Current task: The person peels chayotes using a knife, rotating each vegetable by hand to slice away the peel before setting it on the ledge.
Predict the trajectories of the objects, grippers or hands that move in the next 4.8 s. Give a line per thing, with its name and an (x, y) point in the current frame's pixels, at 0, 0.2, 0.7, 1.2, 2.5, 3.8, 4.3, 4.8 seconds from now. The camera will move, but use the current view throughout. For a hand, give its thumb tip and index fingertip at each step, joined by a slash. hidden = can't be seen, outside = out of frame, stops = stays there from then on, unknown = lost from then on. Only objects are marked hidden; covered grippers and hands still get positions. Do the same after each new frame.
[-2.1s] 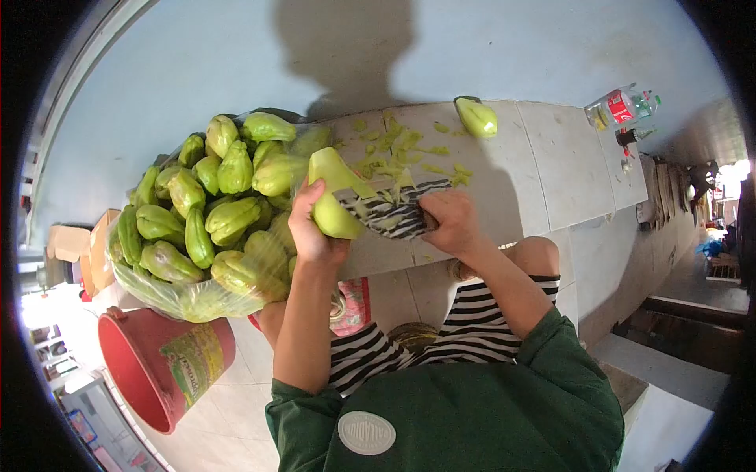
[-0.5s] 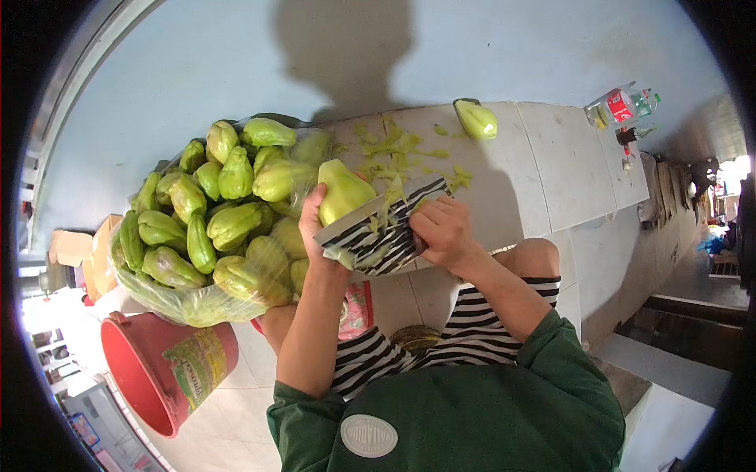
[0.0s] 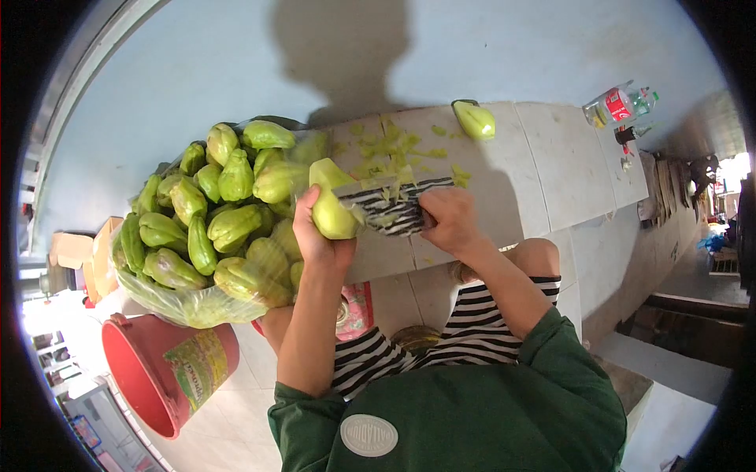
pale green chayote: (334, 201) (341, 196) (341, 194) (349, 198) (349, 200) (349, 213) (337, 192) (351, 195)
shiny steel cleaver: (390, 206) (377, 237) (385, 235) (384, 237) (384, 228) (387, 220) (394, 208) (374, 235)
left hand: (308, 186)/(333, 170) (312, 189)/(339, 173) (317, 189)/(342, 170) (329, 192)/(352, 171) (332, 194)/(352, 171) (337, 199)/(357, 172) (308, 176)/(338, 162) (327, 181)/(360, 177)
right hand: (422, 221)/(429, 212) (416, 238)/(423, 231) (421, 238)/(429, 229) (420, 239)/(430, 228) (420, 238)/(431, 228) (418, 225)/(424, 217) (423, 219)/(430, 210) (409, 235)/(416, 226)

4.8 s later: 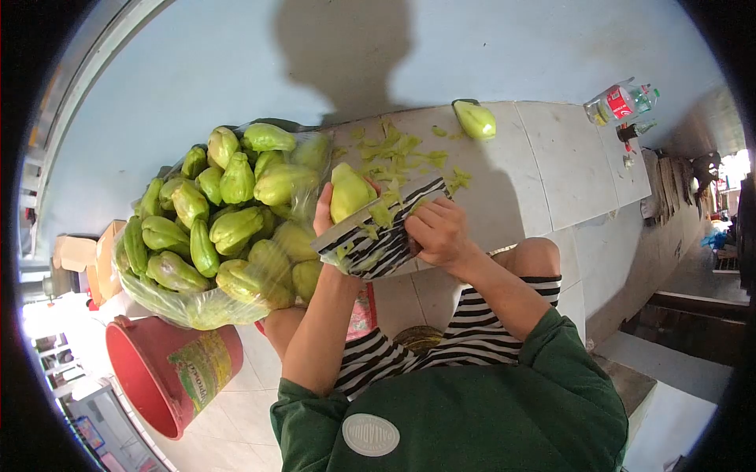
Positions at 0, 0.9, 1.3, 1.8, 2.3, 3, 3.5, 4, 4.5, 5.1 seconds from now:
pale green chayote: (351, 197) (344, 204) (360, 219) (344, 204) (352, 207) (343, 209) (335, 206) (344, 203) (346, 216) (357, 220)
shiny steel cleaver: (374, 237) (389, 219) (393, 197) (406, 163) (373, 251) (371, 251) (377, 231) (382, 238) (386, 213) (393, 201)
left hand: (327, 184)/(360, 180) (320, 187)/(349, 173) (329, 194)/(354, 180) (303, 187)/(337, 170) (324, 186)/(364, 185) (317, 193)/(351, 180) (306, 195)/(338, 174) (321, 199)/(345, 170) (321, 198)/(346, 169) (329, 208)/(352, 179)
right hand: (410, 236)/(416, 227) (416, 243)/(425, 228) (417, 222)/(428, 208) (413, 207)/(426, 207) (413, 247)/(417, 241) (409, 252)/(413, 245) (415, 235)/(421, 228) (413, 254)/(421, 235) (416, 237)/(429, 223) (412, 226)/(421, 216)

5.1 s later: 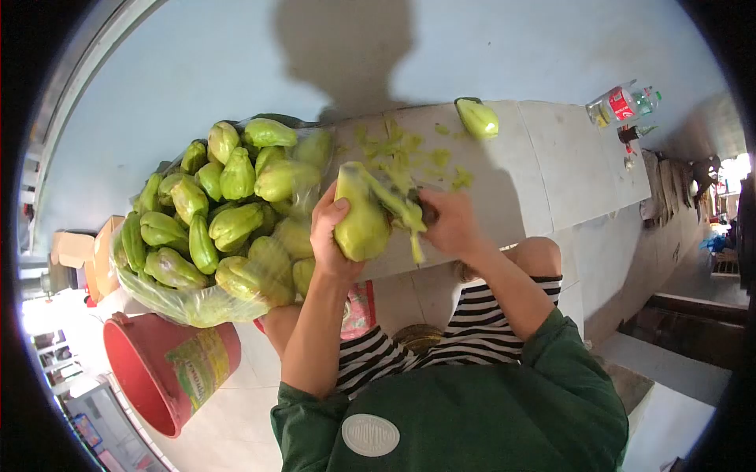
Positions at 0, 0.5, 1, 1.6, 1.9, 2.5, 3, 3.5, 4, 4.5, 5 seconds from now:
pale green chayote: (360, 217) (334, 193) (345, 198) (343, 194) (342, 195) (338, 192) (341, 195) (349, 207) (352, 209) (343, 199) (336, 199)
shiny steel cleaver: (396, 198) (401, 159) (368, 241) (380, 228) (377, 231) (386, 220) (387, 227) (395, 203) (394, 183) (372, 241) (377, 227)
left hand: (333, 205)/(356, 176) (295, 182)/(337, 165) (311, 187)/(357, 178) (307, 189)/(342, 173) (312, 189)/(355, 175) (312, 192)/(340, 168) (326, 195)/(337, 161) (330, 206)/(336, 164) (326, 209)/(352, 165) (313, 189)/(355, 169) (305, 192)/(340, 174)
right hand: (415, 224)/(424, 214) (417, 207)/(430, 206) (409, 238)/(414, 235) (421, 229)/(426, 221) (415, 237)/(419, 231) (424, 228)/(430, 219) (425, 241)/(434, 229) (424, 227)/(432, 214) (419, 209)/(431, 201) (413, 240)/(419, 233) (410, 235)/(417, 226)

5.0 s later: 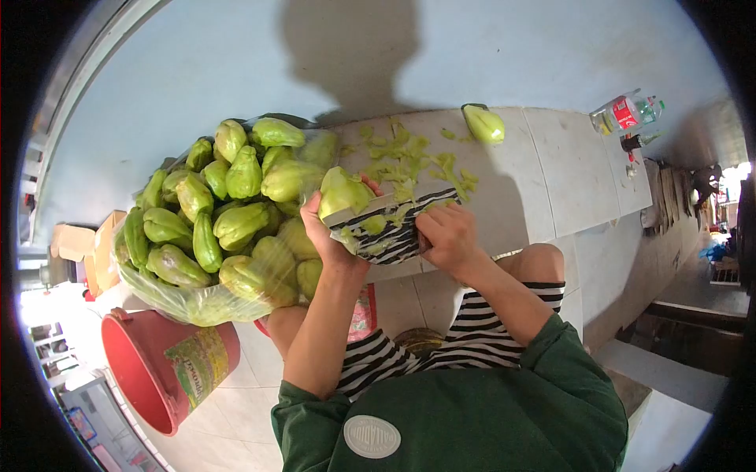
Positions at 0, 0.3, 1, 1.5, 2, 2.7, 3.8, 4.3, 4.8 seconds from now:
pale green chayote: (346, 201) (335, 203) (358, 213) (364, 215) (361, 213) (341, 198) (347, 201) (363, 215) (346, 200)
shiny steel cleaver: (385, 230) (396, 219) (400, 202) (398, 208) (393, 209) (388, 228) (389, 229) (397, 199) (408, 165)
left hand: (315, 193)/(351, 176) (306, 195)/(338, 172) (331, 204)/(352, 169) (339, 208)/(360, 171) (337, 208)/(358, 171) (312, 192)/(344, 172) (325, 196)/(351, 173) (340, 202)/(360, 171) (315, 187)/(341, 166)
right hand: (418, 238)/(424, 230) (425, 234)/(432, 220) (427, 233)/(438, 220) (429, 229)/(440, 216) (423, 224)/(434, 216) (420, 234)/(429, 225) (427, 239)/(436, 229) (425, 219)/(434, 211) (423, 205)/(435, 203)

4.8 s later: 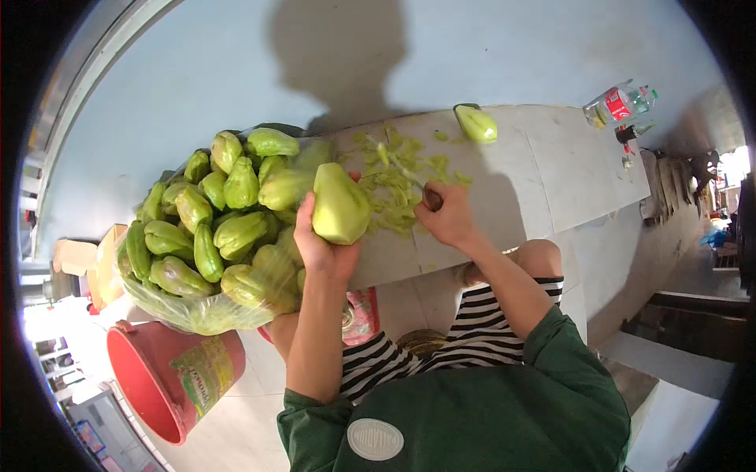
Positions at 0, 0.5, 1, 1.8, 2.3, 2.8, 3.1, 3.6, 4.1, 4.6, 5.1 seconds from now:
pale green chayote: (340, 206) (343, 203) (332, 209) (351, 213) (344, 203) (336, 206) (345, 212) (350, 212) (354, 207) (364, 224) (345, 207)
shiny steel cleaver: (400, 169) (377, 244) (391, 213) (390, 214) (383, 240) (387, 225) (393, 211) (389, 220) (387, 237) (400, 196) (390, 234)
left hand: (309, 195)/(334, 173) (317, 196)/(337, 183) (304, 198)/(327, 180) (327, 200)/(348, 178) (316, 200)/(347, 177) (308, 204)/(331, 176) (323, 203)/(344, 176) (333, 209)/(350, 177) (339, 214)/(361, 181) (345, 221)/(368, 186) (315, 198)/(351, 181)
right hand: (418, 207)/(430, 205) (415, 242)/(422, 234) (422, 231)/(428, 220) (426, 232)/(437, 219) (421, 239)/(428, 233) (424, 230)/(429, 222) (426, 228)/(435, 219) (427, 232)/(434, 220) (426, 242)/(436, 232) (426, 217)/(436, 211) (423, 239)/(431, 228)

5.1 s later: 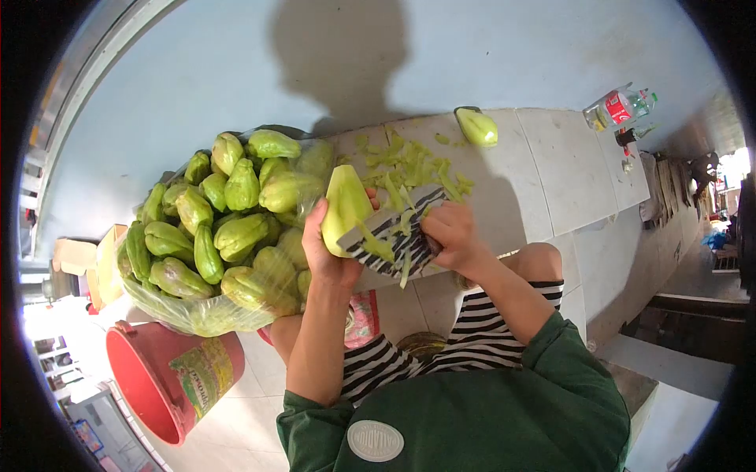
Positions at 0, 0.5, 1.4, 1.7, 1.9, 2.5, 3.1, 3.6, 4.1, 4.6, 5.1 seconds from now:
pale green chayote: (346, 210) (352, 212) (355, 219) (358, 218) (351, 211) (370, 213) (367, 209) (355, 198) stops
shiny steel cleaver: (391, 237) (396, 226) (391, 224) (408, 188) (415, 188) (414, 195) (403, 188) (390, 230) (393, 214) (393, 214) (390, 220)
left hand: (317, 200)/(353, 184) (322, 202)/(360, 186) (329, 206)/(359, 189) (327, 201)/(359, 183) (320, 196)/(350, 177) (367, 208)/(361, 175) (363, 201)/(355, 173) (332, 191)/(344, 173) stops
right hand: (424, 242)/(433, 232) (425, 237)/(434, 228) (420, 241)/(431, 230) (419, 217)/(432, 211) (422, 216)/(431, 213) (448, 204)/(451, 196) (433, 212)/(436, 202) (424, 238)/(430, 229) (426, 231)/(432, 224) stops

